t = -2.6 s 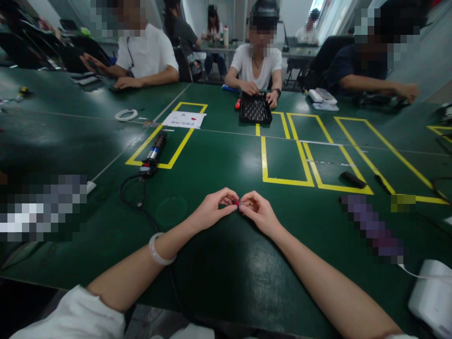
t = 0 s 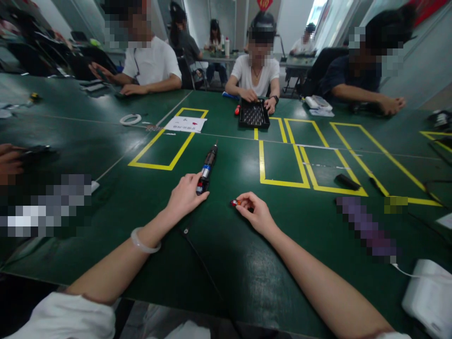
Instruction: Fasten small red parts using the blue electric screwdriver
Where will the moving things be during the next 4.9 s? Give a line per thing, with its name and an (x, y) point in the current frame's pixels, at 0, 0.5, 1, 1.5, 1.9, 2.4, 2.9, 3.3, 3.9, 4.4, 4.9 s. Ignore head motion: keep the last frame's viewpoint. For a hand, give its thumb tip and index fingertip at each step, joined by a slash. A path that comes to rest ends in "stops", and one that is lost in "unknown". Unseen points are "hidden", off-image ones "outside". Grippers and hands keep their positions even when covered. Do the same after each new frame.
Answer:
blue and black electric screwdriver: (206, 171) (236, 185) (237, 182) (194, 163) (161, 155) (160, 156) (160, 156) (160, 156) (158, 154) (174, 159) (221, 182)
small red part: (234, 203) (233, 205) (227, 203) (212, 191) (200, 182) (185, 172) (237, 204) (237, 204) (234, 206) stops
left hand: (207, 192)/(203, 174) (231, 211)/(232, 190) (230, 206)/(231, 185) (190, 181)/(186, 164) (165, 169)/(155, 156) (188, 167)/(186, 168) (240, 200)/(238, 198) (236, 205)/(236, 202) (165, 170)/(153, 157) (178, 179)/(172, 168) (219, 207)/(218, 186)
right hand: (237, 207)/(238, 202) (237, 210)/(235, 210) (237, 210)/(231, 207) (238, 211)/(233, 211) (237, 211)/(233, 213) (237, 209)/(234, 210) (237, 208)/(238, 204) (238, 208)/(240, 202) (237, 210)/(237, 204) (237, 209)/(237, 205) (238, 211)/(236, 210)

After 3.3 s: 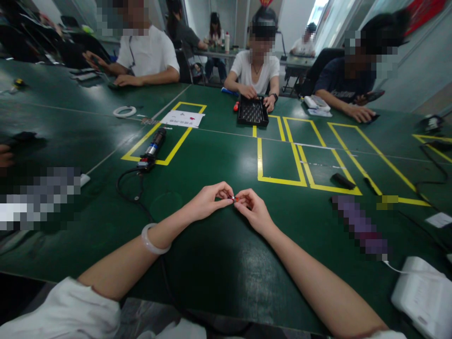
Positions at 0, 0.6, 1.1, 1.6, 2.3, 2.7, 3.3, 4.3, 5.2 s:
blue and black electric screwdriver: (153, 149) (153, 148) (169, 153) (219, 177) (231, 182) (230, 179) (174, 155) (148, 149) (148, 149)
small red part: (234, 200) (231, 202) (230, 202) (230, 202) (226, 204) (221, 202) hidden (190, 173) (228, 205)
left hand: (233, 201)/(233, 198) (160, 165)/(148, 151) (174, 174)/(167, 163) (216, 203)/(215, 182) (226, 210)/(227, 187) (223, 204)/(224, 183) (173, 171)/(165, 157) (190, 166)/(193, 169) (228, 207)/(227, 204)
right hand: (235, 204)/(237, 199) (234, 206)/(234, 201) (234, 205)/(234, 201) (235, 207)/(233, 206) (233, 209)/(227, 208) (234, 210)/(227, 203) (235, 210)/(229, 206) (232, 207)/(228, 204) (230, 209)/(233, 203)

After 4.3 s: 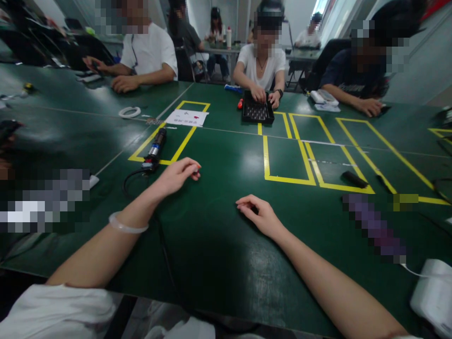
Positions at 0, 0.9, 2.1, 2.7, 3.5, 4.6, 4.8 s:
blue and black electric screwdriver: (155, 150) (155, 150) hidden (214, 175) (232, 185) (163, 153) (156, 152)
small red part: (197, 173) (237, 206) (234, 208) (234, 208) (231, 207) hidden hidden
left hand: (197, 167)/(200, 169) (237, 208)/(235, 205) unknown

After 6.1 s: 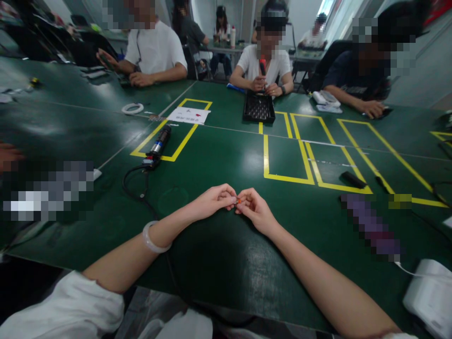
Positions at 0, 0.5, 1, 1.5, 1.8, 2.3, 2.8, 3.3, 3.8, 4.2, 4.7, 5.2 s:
blue and black electric screwdriver: (157, 148) (157, 148) (160, 146) (165, 149) (198, 160) (232, 179) (234, 181) (233, 176) (185, 154) (159, 146) stops
small red part: (235, 202) (236, 201) (233, 202) (234, 202) (234, 201) (236, 200) (233, 202) (227, 198) (203, 181) (186, 168) (165, 153) (231, 202)
left hand: (238, 200)/(237, 198) (235, 204)/(234, 204) (173, 161)/(162, 148) (172, 169)/(161, 158) (202, 183)/(194, 167) (230, 208)/(230, 186) (232, 210)/(231, 186) (230, 200)/(230, 178) (186, 170)/(180, 155) (164, 160)/(153, 148) (170, 155)/(163, 155) (230, 204)/(235, 201)
right hand: (237, 206)/(239, 200) (237, 205)/(238, 200) (238, 205)/(236, 202) (238, 205)/(237, 204) (238, 204)/(237, 204) (241, 204)/(239, 205) (239, 205)/(234, 205) (239, 208)/(232, 199) (237, 210)/(232, 208) (237, 210)/(232, 208) (237, 210)/(232, 211) (237, 210)/(234, 206)

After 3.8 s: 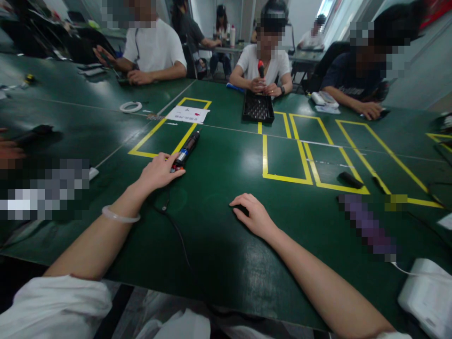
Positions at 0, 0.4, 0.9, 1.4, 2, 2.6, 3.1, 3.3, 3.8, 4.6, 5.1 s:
blue and black electric screwdriver: (184, 153) (157, 145) (155, 144) (155, 144) (155, 144) (155, 144) (155, 144) (156, 146) (164, 150) (232, 181) (234, 180)
small red part: (202, 181) (184, 168) (163, 152) (230, 202) (234, 204) (233, 204) (232, 205) stops
left hand: (185, 170)/(179, 154) (162, 159)/(151, 147) (168, 154)/(162, 154) (229, 203)/(234, 200) (234, 203)/(232, 204) (233, 208)/(232, 204) (179, 161)/(170, 144) (162, 163)/(155, 148) (171, 167)/(164, 154) (226, 211)/(231, 186) (230, 209)/(231, 185)

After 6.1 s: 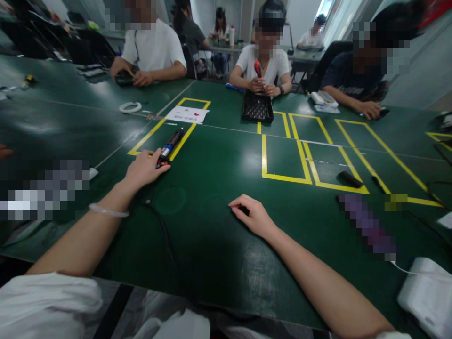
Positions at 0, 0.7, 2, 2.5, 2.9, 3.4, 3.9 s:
blue and black electric screwdriver: (167, 151) (157, 143) (157, 143) (157, 143) (172, 150) (190, 160) (226, 180)
small red part: (191, 176) (160, 148) (233, 202) (231, 203) (229, 204) (230, 203) (233, 201)
left hand: (170, 165)/(161, 151) (167, 152)/(164, 152) (232, 206)/(232, 202) (181, 163)/(170, 143) unknown
right hand: (234, 209)/(229, 208) (234, 209)/(228, 208) (234, 206)/(236, 201) (234, 207)/(234, 201) (234, 208)/(233, 203) stops

